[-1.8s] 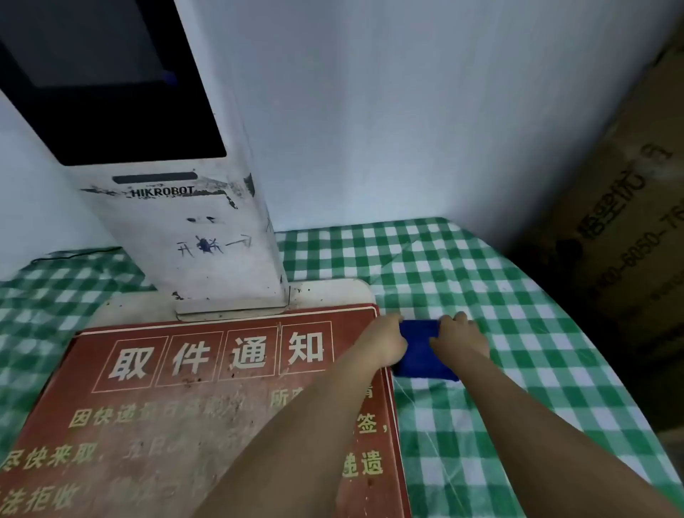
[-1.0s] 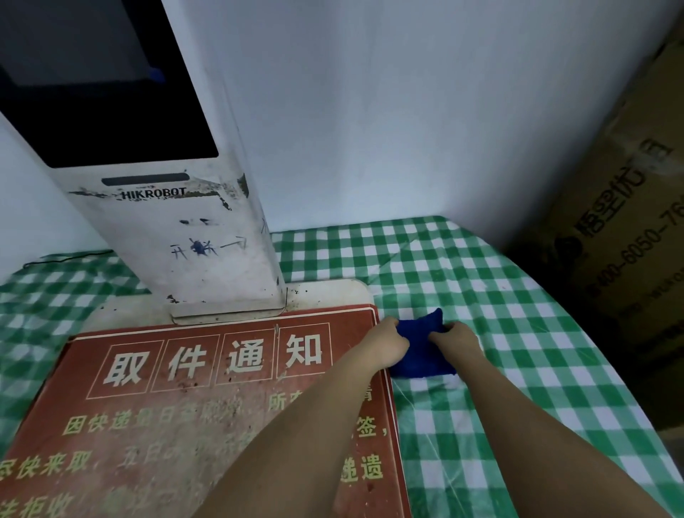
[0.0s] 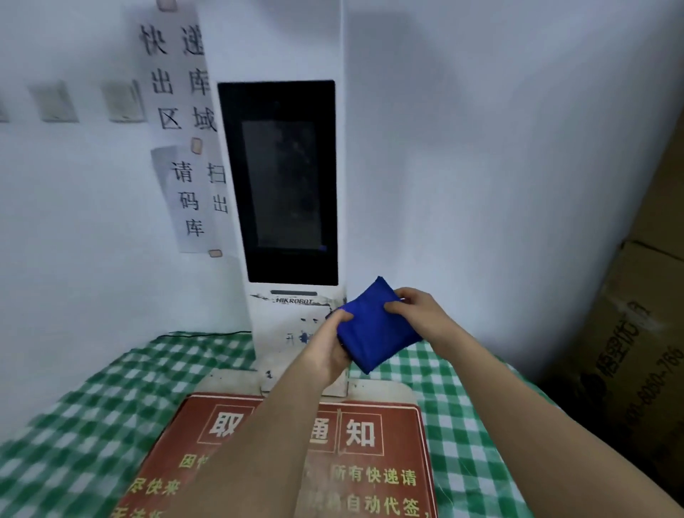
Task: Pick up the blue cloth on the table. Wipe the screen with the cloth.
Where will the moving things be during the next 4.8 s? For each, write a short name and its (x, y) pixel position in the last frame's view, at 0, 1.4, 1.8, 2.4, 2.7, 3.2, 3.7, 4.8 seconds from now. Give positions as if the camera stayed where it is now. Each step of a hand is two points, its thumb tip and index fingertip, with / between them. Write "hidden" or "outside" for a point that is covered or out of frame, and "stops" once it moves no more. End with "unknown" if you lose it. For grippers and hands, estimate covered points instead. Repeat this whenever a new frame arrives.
blue cloth: (377, 325) (207, 214) (215, 143) (225, 81) (226, 87) (217, 96) (216, 109) (241, 87)
left hand: (355, 317)/(365, 314) (202, 205)/(217, 212) (196, 145)/(214, 145) (218, 150)/(217, 131) (220, 152)/(224, 135) (216, 155)/(218, 135) (217, 157)/(225, 148) (226, 161)/(230, 145)
right hand: (386, 304)/(381, 303) (191, 221)/(217, 206) (217, 146)/(223, 131) (234, 102)/(232, 90) (252, 109)/(236, 90) (248, 128)/(229, 105) (252, 133)/(233, 116) (264, 115)/(253, 99)

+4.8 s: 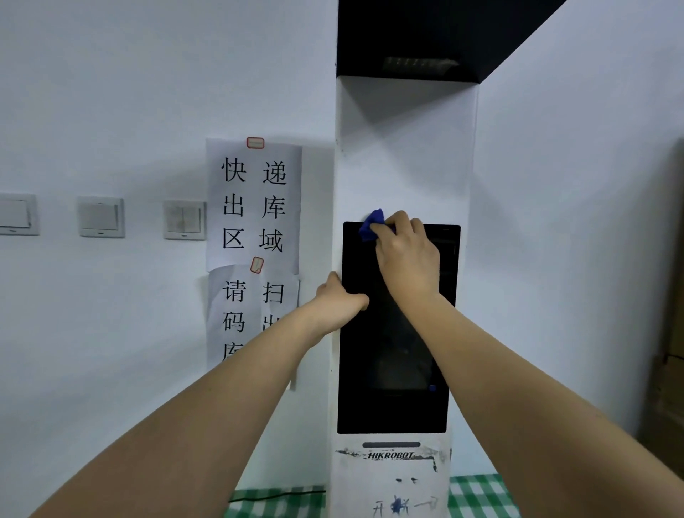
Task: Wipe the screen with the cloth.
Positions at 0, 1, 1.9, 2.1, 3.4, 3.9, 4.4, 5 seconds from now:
blue cloth: (371, 228) (398, 227) (377, 241) (364, 249) (349, 231) (346, 229) (342, 259) (376, 230)
left hand: (360, 302)/(346, 280) (372, 297)/(339, 272) (367, 308)/(338, 281) (367, 311)/(343, 286) (367, 316)/(339, 291) (364, 319)/(340, 292) (368, 324)/(343, 295) (369, 324)/(339, 292)
right hand: (391, 254)/(384, 240) (418, 245)/(408, 230) (399, 261)/(388, 245) (385, 274)/(375, 256) (380, 263)/(365, 245) (371, 257)/(362, 243) (376, 287)/(360, 271) (392, 257)/(385, 239)

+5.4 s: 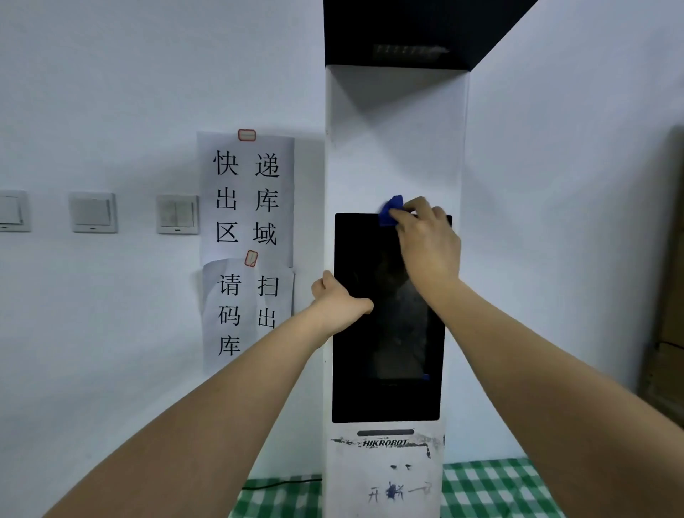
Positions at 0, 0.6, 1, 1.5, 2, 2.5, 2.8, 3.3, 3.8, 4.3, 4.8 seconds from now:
blue cloth: (391, 213) (379, 248) (382, 242) (393, 244) (415, 226) (445, 217) (426, 232) (449, 225) (455, 219) (449, 233) (429, 246)
left hand: (366, 303)/(331, 273) (374, 295)/(334, 267) (374, 296)/(336, 270) (376, 296)/(335, 269) (377, 297)/(336, 269) (379, 297)/(334, 266) (379, 298)/(334, 267) (379, 298)/(331, 266) (379, 300)/(332, 267) (379, 300)/(329, 266) (377, 307)/(329, 269)
right hand: (409, 236)/(400, 221) (404, 272)/(390, 254) (402, 270)/(392, 251) (418, 267)/(403, 249) (440, 243)/(425, 229) (460, 230)/(452, 213) (445, 252)/(432, 236) (463, 234)/(454, 220) (471, 224)/(458, 212) (464, 241)/(455, 228) (439, 267)/(432, 248)

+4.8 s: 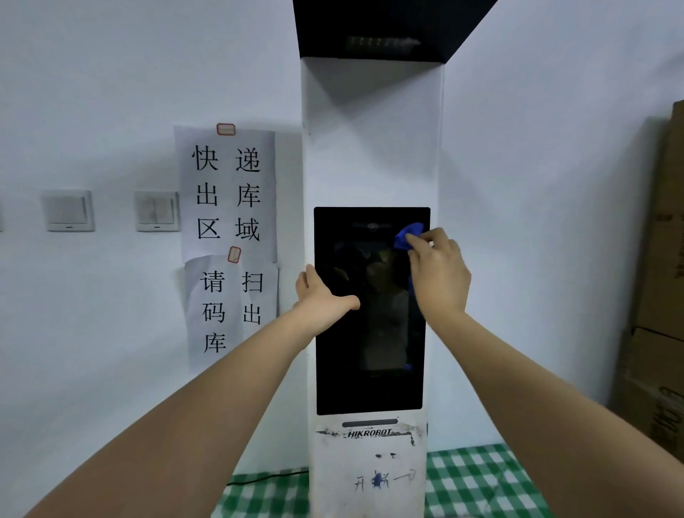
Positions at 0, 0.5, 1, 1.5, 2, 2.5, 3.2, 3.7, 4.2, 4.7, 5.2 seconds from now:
blue cloth: (408, 238) (373, 252) (358, 254) (355, 238) (349, 231) (325, 241) (326, 244) (334, 247) (328, 273) (340, 278) (386, 255)
left hand: (356, 300)/(309, 263) (355, 305)/(309, 263) (351, 309)/(308, 264) (346, 310)/(307, 265) (343, 310)/(305, 277) (339, 311)/(307, 275) (335, 320)/(323, 307) (334, 317)/(307, 281) (330, 319)/(319, 294) (331, 320)/(315, 291) (334, 321)/(305, 285)
right hand: (418, 259)/(411, 240) (391, 279)/(381, 258) (384, 279)/(368, 257) (378, 263)/(367, 242) (368, 256)/(359, 237) (344, 267)/(335, 249) (349, 273)/(336, 250) (353, 275)/(343, 256) (348, 302)/(335, 278) (369, 299)/(350, 277) (397, 275)/(390, 254)

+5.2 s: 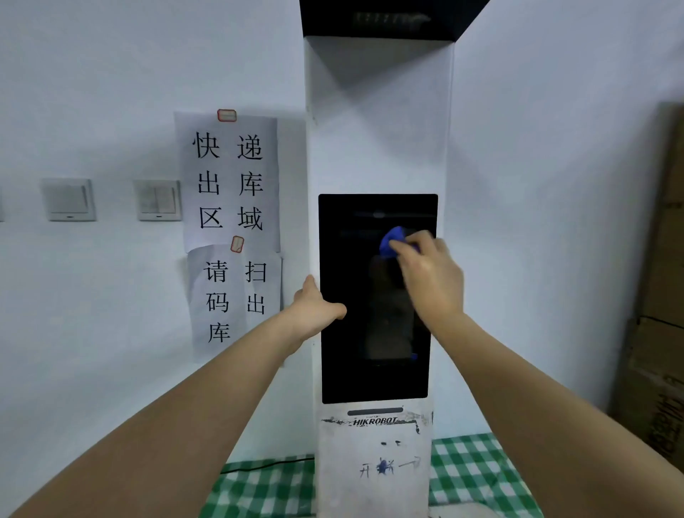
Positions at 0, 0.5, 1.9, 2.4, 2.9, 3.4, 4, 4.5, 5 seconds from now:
blue cloth: (392, 244) (423, 243) (418, 269) (397, 250) (395, 252) (440, 259) (420, 278) (428, 278) (433, 275)
left hand: (340, 310)/(309, 274) (341, 313)/(309, 275) (340, 314)/(310, 276) (342, 314)/(310, 276) (342, 315)/(310, 276) (347, 321)/(312, 285) stops
right hand: (403, 264)/(396, 243) (431, 251)/(428, 232) (423, 278)/(422, 260) (412, 276)/(402, 253) (412, 275)/(400, 254) (448, 262)/(448, 246) (429, 286)/(425, 268) (437, 283)/(432, 267) (442, 278)/(439, 265)

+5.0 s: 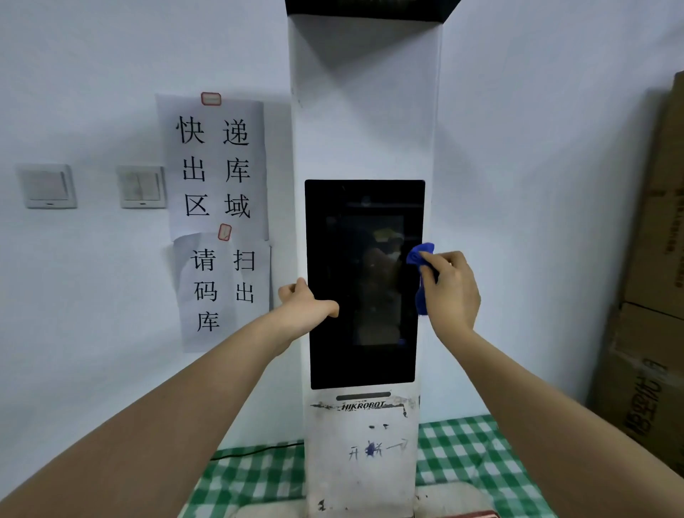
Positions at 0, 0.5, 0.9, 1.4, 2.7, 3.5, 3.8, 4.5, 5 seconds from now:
blue cloth: (420, 262) (412, 253) (403, 254) (371, 258) (318, 282) (305, 286) (311, 266) (316, 269) (325, 274)
left hand: (335, 307)/(302, 275) (333, 308)/(302, 276) (332, 310)/(302, 276) (336, 315)/(301, 278) (324, 332)/(300, 282) (321, 332)/(305, 305) (321, 335)/(314, 314) (323, 334)/(305, 304) (322, 336)/(309, 312)
right hand: (429, 264)/(426, 251) (419, 257)/(418, 241) (412, 259)/(411, 243) (376, 273)/(374, 253) (344, 306)/(325, 280) (332, 315)/(314, 288) (333, 298)/(319, 269) (336, 300)/(324, 272) (342, 301)/(331, 276)

